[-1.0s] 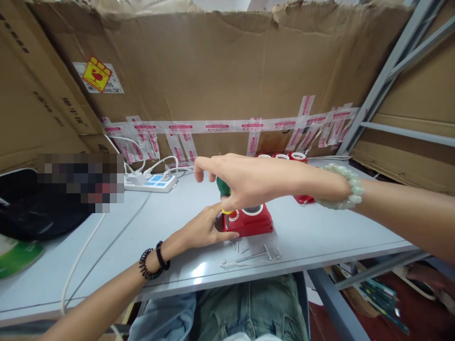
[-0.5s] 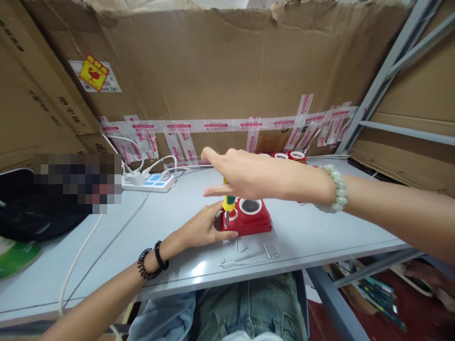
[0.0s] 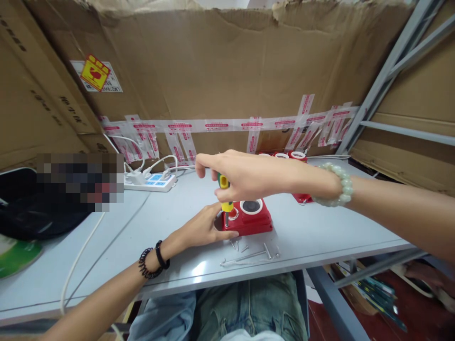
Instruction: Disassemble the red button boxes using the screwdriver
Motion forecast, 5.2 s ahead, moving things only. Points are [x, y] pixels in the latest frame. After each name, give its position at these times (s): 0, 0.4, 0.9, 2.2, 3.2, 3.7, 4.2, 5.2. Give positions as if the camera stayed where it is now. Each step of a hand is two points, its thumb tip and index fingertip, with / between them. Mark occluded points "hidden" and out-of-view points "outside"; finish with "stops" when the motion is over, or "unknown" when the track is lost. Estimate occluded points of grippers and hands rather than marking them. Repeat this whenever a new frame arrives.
green and yellow screwdriver: [225, 195] [229, 196] [225, 194] [230, 189] [272, 171] [312, 162] [294, 180] [275, 195]
left hand: [239, 233]/[239, 209] [239, 234]/[238, 211] [239, 233]/[238, 212] [239, 233]/[238, 209] [249, 251]/[240, 245] [235, 250]/[237, 253] [240, 268]/[243, 256] [237, 228]/[235, 194]
right hand: [222, 195]/[204, 182] [219, 201]/[198, 174] [224, 197]/[206, 181] [229, 184]/[207, 162] [261, 161]/[260, 137] [297, 141]/[305, 128] [271, 188]/[268, 173] [264, 220]/[252, 193]

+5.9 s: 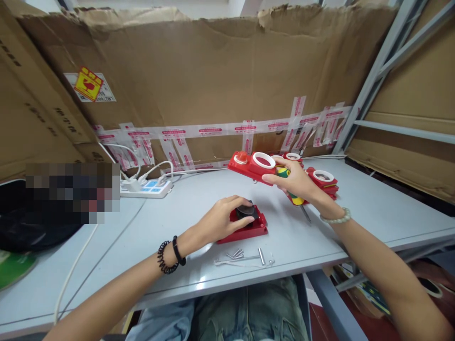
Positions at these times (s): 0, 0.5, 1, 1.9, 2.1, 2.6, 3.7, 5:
green and yellow screwdriver: [293, 192] [287, 196] [283, 197] [268, 201] [273, 200] [264, 199] stops
red button box cover: [254, 167] [247, 176] [242, 181] [240, 202] [243, 198] [231, 194] [236, 197] [239, 201]
black square insert: [245, 211] [185, 190] [164, 208] stops
white plastic ring: [263, 160] [255, 171] [250, 177] [239, 200] [231, 196] [218, 188] [224, 195] [226, 199]
left hand: [252, 218]/[253, 209] [192, 191]/[190, 188] unknown
right hand: [261, 178]/[259, 165] [255, 188]/[256, 169] [252, 194]/[254, 173] [248, 217]/[244, 188] [249, 224]/[244, 176] [238, 215]/[232, 172] [242, 218]/[240, 177] [243, 221]/[242, 180]

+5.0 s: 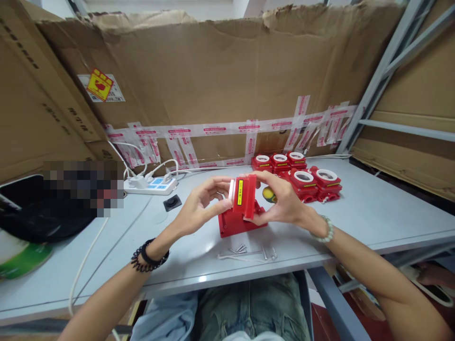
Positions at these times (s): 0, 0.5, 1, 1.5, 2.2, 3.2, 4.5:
green and yellow screwdriver: [270, 195] [269, 195] [268, 195] [267, 196] [268, 192] [275, 193] [280, 181]
red button box cover: [243, 196] [232, 207] [235, 203] [240, 195] [243, 190] [250, 188] [194, 175]
red button box base: [242, 224] [242, 224] [242, 224] [242, 224] [242, 224] [242, 224] [196, 183]
white plastic ring: [232, 193] [220, 208] [223, 203] [229, 192] [168, 185] [153, 207] [153, 207]
left hand: [232, 201]/[234, 183] [228, 187]/[225, 206] [223, 183]/[230, 204] [230, 198]/[232, 179] [180, 187]/[175, 183] [228, 211]/[227, 168] [199, 181]/[185, 172]
right hand: [247, 216]/[246, 176] [244, 211]/[237, 191] [245, 206]/[236, 190] [246, 204]/[242, 177] [248, 201]/[247, 175] [247, 212]/[253, 172] [258, 185]/[261, 160]

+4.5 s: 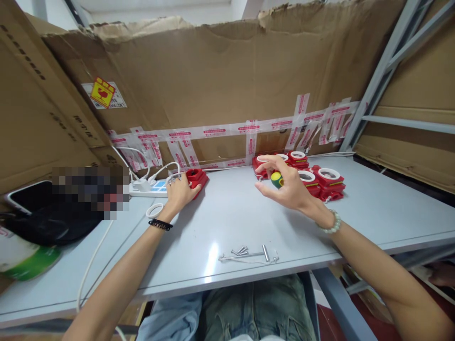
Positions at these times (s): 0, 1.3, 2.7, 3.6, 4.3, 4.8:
green and yellow screwdriver: [279, 182] [268, 192] [278, 209] [276, 208] [257, 221] [325, 227]
red button box with white ring: [307, 183] [258, 205] [223, 198] [223, 198] [209, 190] [216, 196]
small metal hammer with cord: hidden hidden [236, 221] [235, 221] [227, 219] [277, 230]
left hand: [201, 183]/[187, 174] [232, 217]/[233, 189] [224, 213]/[223, 185] [225, 215]/[224, 186] [212, 203]/[207, 179] [216, 209]/[215, 186]
right hand: [258, 186]/[260, 161] [258, 209]/[257, 191] [249, 204]/[250, 207] [250, 207]/[250, 206] [245, 224]/[243, 224] [307, 235]/[301, 235]

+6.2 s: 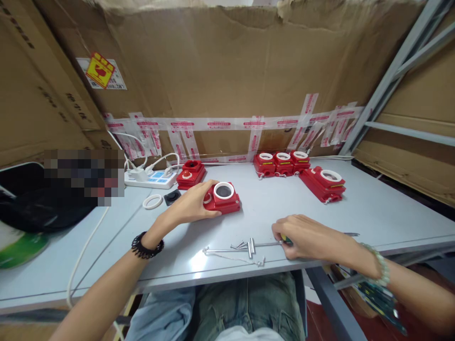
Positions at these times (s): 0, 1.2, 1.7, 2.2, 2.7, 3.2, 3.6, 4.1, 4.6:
green and yellow screwdriver: [309, 238] [259, 183] [257, 179] [252, 183] [256, 179] [257, 178] [251, 179] [258, 179] [255, 179]
red button box with white ring: [222, 198] [233, 205] stops
left hand: [221, 212]/[223, 187] [237, 219]/[238, 189] stops
right hand: [291, 243]/[285, 246] [263, 139]/[264, 164] [249, 149]/[255, 164] [244, 178]/[244, 171] [251, 177]/[248, 162] [246, 166]/[253, 156] [237, 177]/[245, 163] [251, 179]/[248, 153] [248, 181]/[244, 158]

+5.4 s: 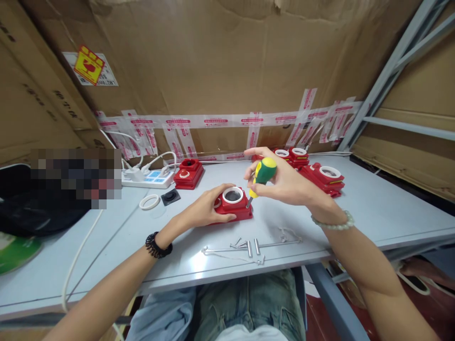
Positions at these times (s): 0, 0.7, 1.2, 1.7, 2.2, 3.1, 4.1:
green and yellow screwdriver: [259, 181] [258, 177] [264, 171] [255, 195] [250, 201] [251, 199] [274, 177]
right hand: [248, 186]/[244, 157] [248, 180]/[254, 157] [258, 175]/[264, 145] [244, 208]/[261, 202] [252, 210]/[259, 207] [248, 206]/[258, 206] [252, 166]/[266, 178]

